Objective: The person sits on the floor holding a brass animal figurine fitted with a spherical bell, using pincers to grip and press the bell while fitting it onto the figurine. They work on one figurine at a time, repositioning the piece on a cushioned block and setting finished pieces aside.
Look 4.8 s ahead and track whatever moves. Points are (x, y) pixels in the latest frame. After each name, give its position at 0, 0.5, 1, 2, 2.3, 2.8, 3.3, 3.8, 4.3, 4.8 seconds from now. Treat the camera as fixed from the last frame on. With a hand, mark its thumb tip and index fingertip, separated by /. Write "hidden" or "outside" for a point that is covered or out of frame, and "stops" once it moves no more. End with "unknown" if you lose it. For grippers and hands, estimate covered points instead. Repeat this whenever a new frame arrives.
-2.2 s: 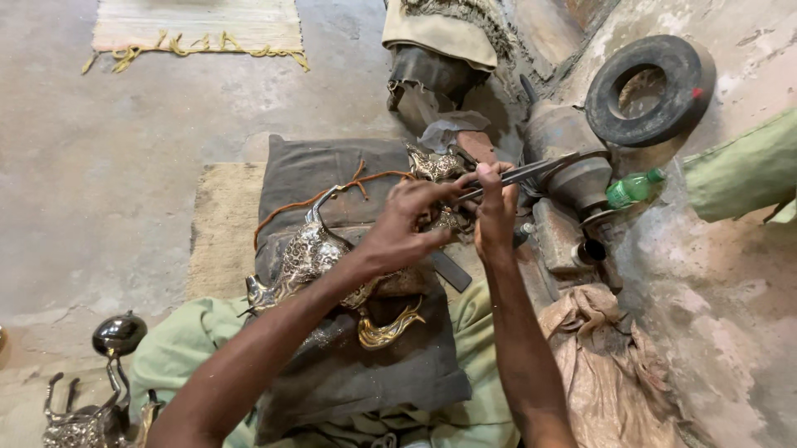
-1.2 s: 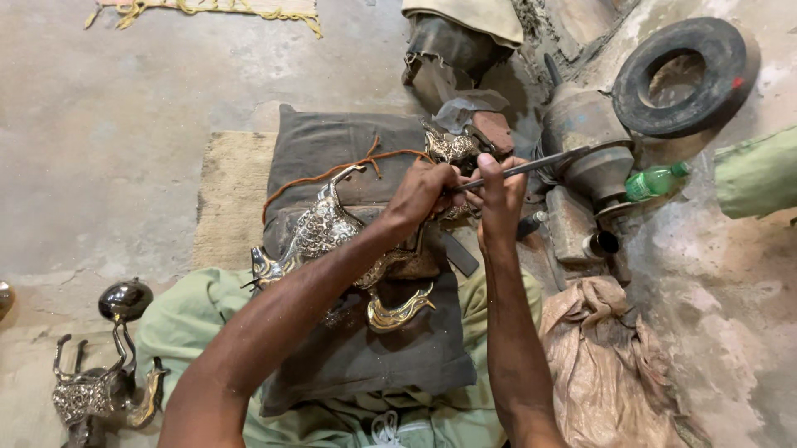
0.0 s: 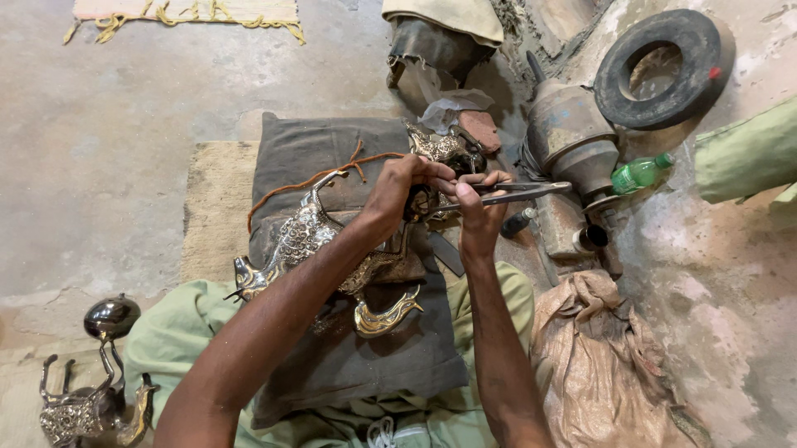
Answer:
black metal pincers: (511, 192) (505, 211) (505, 218) (512, 193) (512, 193) (508, 196) (507, 202) (507, 204) (506, 228) (500, 236)
left hand: (420, 157)/(449, 175) (422, 160)/(450, 178) (422, 159)/(449, 179) (452, 187)/(440, 212) (452, 187)/(439, 212) (442, 160)/(458, 177) (443, 162)/(458, 179) (443, 162)/(457, 183) (445, 164)/(458, 181) (454, 189)/(440, 163)
right hand: (465, 189)/(487, 180) (466, 202)/(489, 189) (467, 209)/(490, 197) (470, 181)/(491, 183) (471, 181)/(491, 182) (465, 184)/(487, 182) (464, 192)/(487, 187) (464, 193)/(487, 188) (465, 219)/(491, 200) (463, 225)/(491, 204)

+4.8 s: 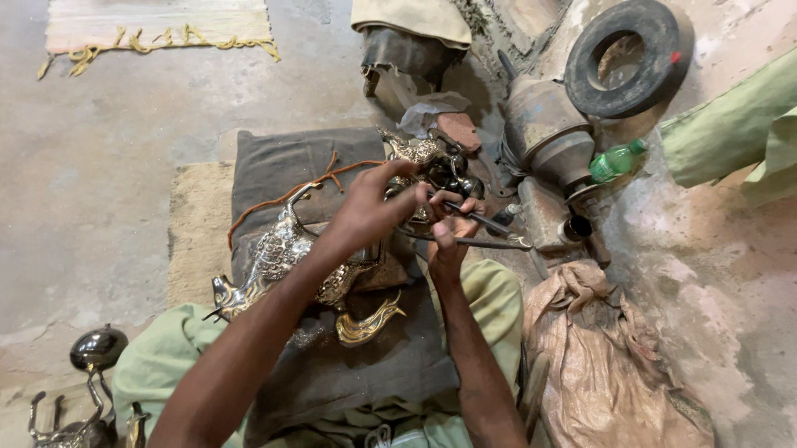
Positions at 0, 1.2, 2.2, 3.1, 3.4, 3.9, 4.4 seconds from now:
black metal pincers: (476, 233) (582, 285) (547, 100) (492, 117) (437, 132) (458, 159) (486, 247)
brass horse figurine with ball: (296, 258) (263, 256) (292, 197) (238, 175) (215, 187) (262, 176) (267, 205)
left hand: (424, 190)/(410, 165) (327, 172)/(320, 70) (341, 114)/(369, 67) (334, 178)/(299, 125) (330, 100)/(269, 71) (315, 111)/(302, 71) (354, 133)/(386, 132)
right hand: (438, 225)/(465, 202) (375, 212)/(519, 122) (378, 136)/outside (348, 133)/(438, 4) (305, 138)/(387, 20) (315, 187)/(371, 28) (332, 243)/(392, 106)

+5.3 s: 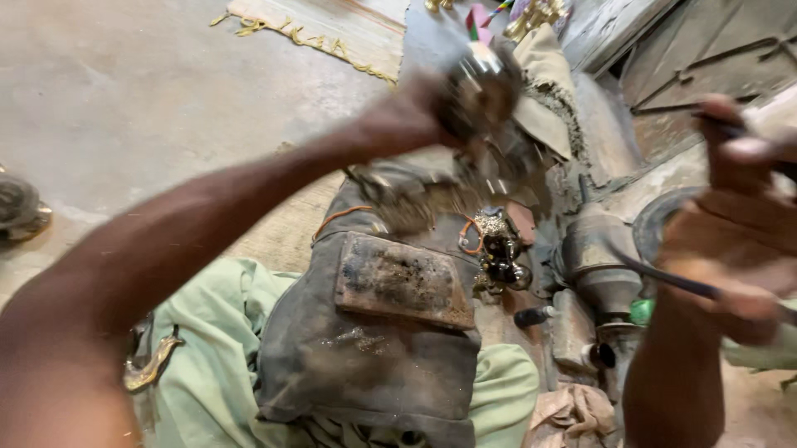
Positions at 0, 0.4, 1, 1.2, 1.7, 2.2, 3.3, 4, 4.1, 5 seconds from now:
black metal pincers: (716, 268) (682, 310) (635, 338) (633, 366) (628, 387) (659, 425) outside (757, 395) stops
brass horse figurine with ball: (430, 187) (290, 117) (313, 177) (317, 182) stops
brass horse figurine with ball: (139, 363) (139, 363) (139, 363) (139, 363) (139, 363) (56, 355) (528, 296) (513, 279) (510, 275) (508, 269)
left hand: (475, 145)/(485, 114) (324, 119)/(334, 111) (312, 222)/(334, 223) (258, 215)/(283, 207) (158, 393)/(155, 335) (26, 316)/(10, 302) (448, 260)/(430, 290) (458, 268)/(436, 293) (457, 269)/(438, 294) (465, 271)/(441, 301)
right hand: (723, 296)/(779, 158) (634, 325)/(687, 265) (584, 340)/(619, 309) (592, 366)/(628, 338) (578, 382)/(612, 347) (610, 418)/(640, 378) (624, 419)/(782, 364) (594, 356)/(736, 300) (597, 354)/(739, 298) (607, 357)/(739, 305)

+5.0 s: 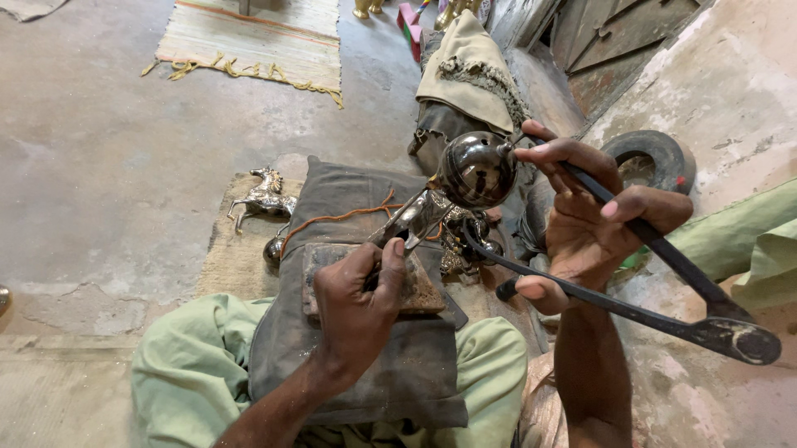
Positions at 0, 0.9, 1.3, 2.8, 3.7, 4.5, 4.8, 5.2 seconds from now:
black metal pincers: (648, 280) (586, 290) (600, 298) (606, 164) (583, 134) (560, 196) (576, 212) (544, 266)
brass horse figurine with ball: (411, 224) (411, 209) (391, 218) (385, 194) (417, 204) (396, 230) (378, 235) (280, 225)
left hand: (399, 243)/(386, 277) (402, 228)/(392, 262) (365, 153)/(352, 176) (437, 208)/(461, 164) (441, 165)/(451, 144) (425, 184)/(448, 181) (406, 171)/(425, 171) (292, 202)/(287, 189)
right hand: (523, 285)/(618, 205) (471, 255)/(574, 206) (479, 267)/(582, 215) (480, 169)/(560, 93) (477, 146)/(544, 82) (478, 207)/(532, 151) (518, 229)/(563, 171) (513, 283)/(536, 238)

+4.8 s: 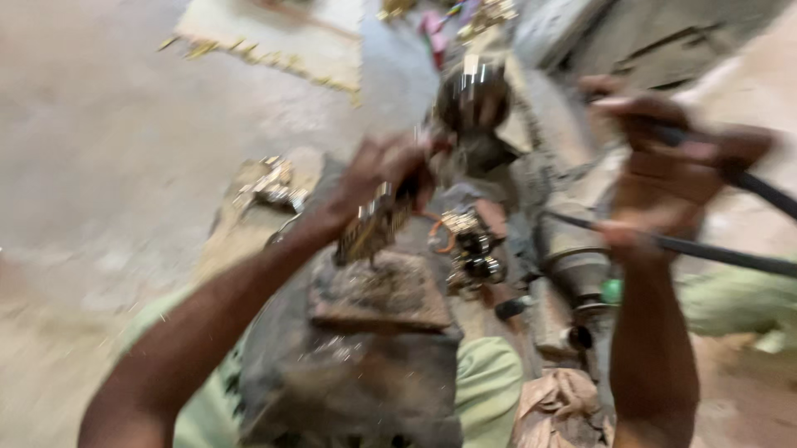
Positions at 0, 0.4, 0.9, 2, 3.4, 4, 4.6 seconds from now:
black metal pincers: (704, 212) (599, 289) (654, 367) outside (743, 367) (730, 370) (692, 358)
brass horse figurine with ball: (386, 212) (253, 198) (224, 222) (229, 227) stops
brass horse figurine with ball: (464, 228) (464, 228) (464, 228) (490, 229) (455, 241) (447, 239) (434, 227)
left hand: (429, 137)/(451, 145) (275, 176)/(271, 160) (274, 218)/(257, 209) (507, 263)/(523, 239) (488, 207)/(490, 153) (492, 207)/(484, 152) (510, 201)/(515, 160)
right hand: (594, 230)/(687, 146) (553, 307)/(590, 250) (588, 372)/(626, 327) outside (562, 355)/(703, 263) (541, 343)/(683, 252) (511, 296)/(639, 251)

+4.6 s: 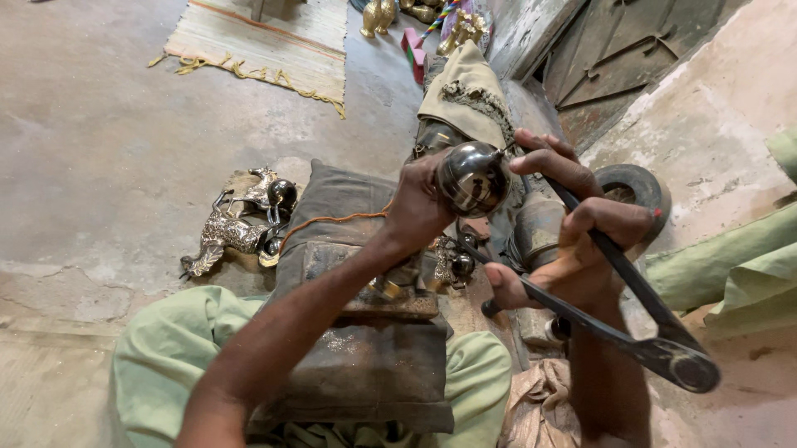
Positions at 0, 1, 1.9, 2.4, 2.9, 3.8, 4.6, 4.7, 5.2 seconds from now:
black metal pincers: (610, 292) (565, 259) (619, 234) (621, 218) (611, 192) (669, 131) (578, 315) (580, 320) (574, 347)
brass horse figurine with ball: (421, 218) (351, 223) (394, 216) (372, 217) (393, 217) (412, 222) (201, 197) (206, 203) (256, 206)
left hand: (483, 196)/(486, 162) (493, 227)/(435, 166) (421, 214)/(459, 194) (410, 195)/(417, 164) (424, 169)/(426, 142) (455, 159)/(474, 159) (238, 179)/(237, 185) (242, 199)/(233, 198) (255, 227)/(256, 220)
right hand: (483, 263)/(570, 218) (454, 228)/(543, 174) (503, 227)/(589, 166) (500, 216)/(581, 153) (500, 201)/(574, 137) (589, 150)/(639, 89) (569, 320)/(570, 305) (567, 328)/(568, 312) (554, 350)/(557, 331)

